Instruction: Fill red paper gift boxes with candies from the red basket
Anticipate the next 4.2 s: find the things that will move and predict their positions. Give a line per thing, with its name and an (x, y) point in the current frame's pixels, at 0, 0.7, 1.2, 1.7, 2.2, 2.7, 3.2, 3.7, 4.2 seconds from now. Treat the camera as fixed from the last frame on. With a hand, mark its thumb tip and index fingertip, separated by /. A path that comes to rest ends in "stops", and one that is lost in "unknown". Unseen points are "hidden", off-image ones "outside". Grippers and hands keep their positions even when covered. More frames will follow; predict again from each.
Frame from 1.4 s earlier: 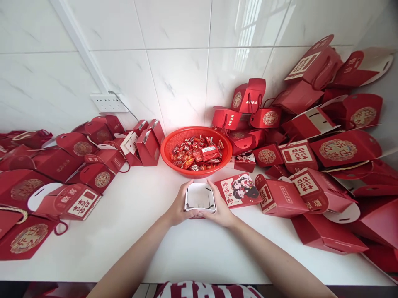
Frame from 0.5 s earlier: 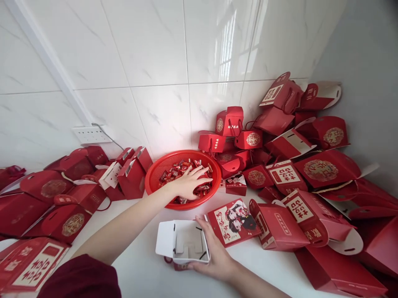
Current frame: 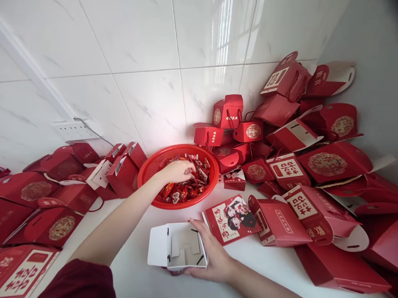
red gift box with white interior: (184, 247) (186, 247) (186, 247) (186, 249) (187, 255) (188, 248) (185, 241) (185, 238) (182, 235)
dark red and white wrapped candy: hidden (194, 179) (193, 181) (184, 181) (187, 258) (183, 250) stops
left hand: (188, 178)/(194, 171) (194, 192)/(198, 185) (191, 188)/(193, 182) (191, 188)/(192, 184) (183, 261)/(192, 231) (188, 280)/(172, 216) (184, 267)/(174, 214) (184, 263)/(171, 214) (183, 257)/(171, 213)
right hand: (188, 278)/(192, 220) (189, 278)/(192, 221) (189, 277)/(192, 222) (189, 274)/(193, 221) (190, 284)/(197, 222) (189, 274)/(198, 218) (191, 200)/(191, 204) (179, 199)/(181, 196) (179, 202)/(179, 196)

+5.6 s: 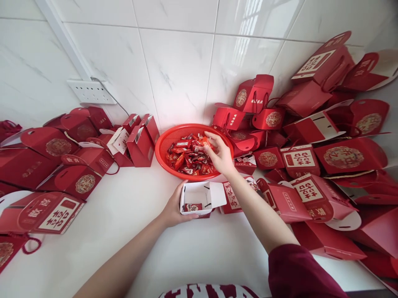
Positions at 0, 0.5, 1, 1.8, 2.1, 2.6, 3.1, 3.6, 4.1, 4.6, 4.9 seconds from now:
red gift box with white interior: (197, 199) (200, 203) stops
red candy packet with gold lettering: (201, 143) (200, 203) stops
slim red wrapped candy: hidden hidden hidden hidden (201, 145) (210, 146) (202, 138) (202, 178) hidden hidden hidden
left hand: (197, 217)/(188, 180) (196, 226)/(192, 183) (208, 155)/(203, 152) (205, 159)/(205, 156) (204, 151)/(204, 150) (207, 149)/(208, 144) (209, 139)/(205, 138) (198, 172)/(194, 169) (199, 139)/(200, 133) (199, 150)/(202, 146) (209, 144)/(207, 142)
right hand: (205, 148)/(203, 135) (204, 223)/(211, 195) (207, 226)/(209, 193) stops

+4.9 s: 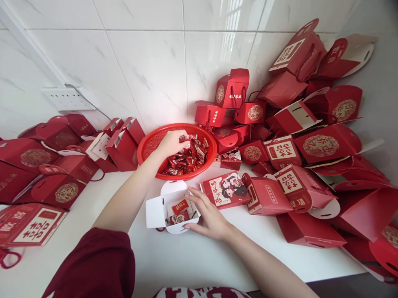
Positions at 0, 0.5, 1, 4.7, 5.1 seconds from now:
small red wrapped candy: (185, 140) (173, 218) (173, 218) hidden hidden
left hand: (189, 144)/(188, 143) (163, 191)/(168, 182) (148, 210)/(159, 193) (77, 221)/(21, 214) (200, 215)/(198, 191)
right hand: (186, 230)/(186, 197) (188, 231)/(187, 199) (189, 220)/(208, 182) (190, 222)/(181, 217) (210, 200)/(200, 194)

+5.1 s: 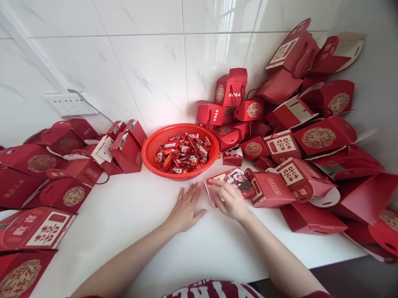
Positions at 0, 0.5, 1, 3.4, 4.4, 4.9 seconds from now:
red double-happiness gift box with cord: (303, 180) (303, 180) (300, 176) (211, 206) (196, 207) (195, 205)
flat red box with cartoon couple: (231, 184) (230, 184) (226, 173) stops
left hand: (207, 211)/(203, 188) (215, 215)/(223, 194) (221, 205)/(221, 186) (206, 235)/(209, 211) (188, 229)/(184, 187) (190, 227)/(192, 193)
right hand: (217, 195)/(207, 189) (337, 177)/(349, 169) (298, 178)/(326, 164) outside (211, 204)/(198, 207) (204, 189)/(194, 181)

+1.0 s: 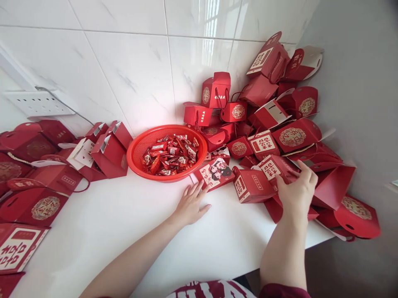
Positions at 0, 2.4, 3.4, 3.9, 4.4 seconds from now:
red double-happiness gift box with cord: (278, 172) (200, 207) (185, 209) (184, 207) (189, 214)
left hand: (210, 206)/(210, 186) (195, 236)/(198, 212) (177, 233)/(173, 190) (180, 231)/(181, 195) (182, 244)/(181, 196)
right hand: (277, 174)/(299, 160) (364, 227)/(364, 215) (199, 205)/(186, 209) (193, 191)/(183, 183) (195, 196)/(192, 201)

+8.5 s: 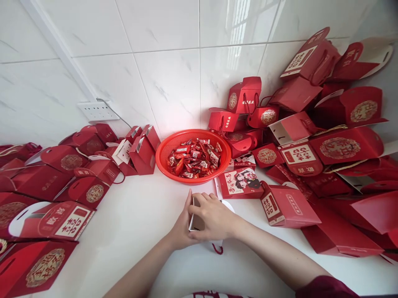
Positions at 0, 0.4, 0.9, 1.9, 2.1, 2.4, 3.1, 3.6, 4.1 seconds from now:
red double-happiness gift box with cord: (204, 215) (200, 209) (196, 208) (198, 207) (197, 207) (199, 208) stops
white and red snack packet: hidden hidden hidden (206, 156) (204, 159) (204, 213) stops
small red wrapped candy: hidden hidden hidden hidden hidden hidden hidden (197, 152) (193, 166)
left hand: (208, 240)/(190, 191) (202, 228)/(190, 188) (198, 228)/(184, 186) (197, 226)/(184, 187) (197, 226)/(184, 187) (198, 226)/(185, 188) (197, 233)/(183, 188) (196, 234)/(185, 189) (197, 233)/(186, 188)
right hand: (190, 238)/(191, 215) (201, 232)/(194, 197) (201, 231)/(189, 197) (202, 155)/(205, 154) (205, 149)/(205, 150) (197, 178)/(199, 180) (193, 158)/(196, 156) (199, 154)/(195, 152) (193, 164)/(186, 163)

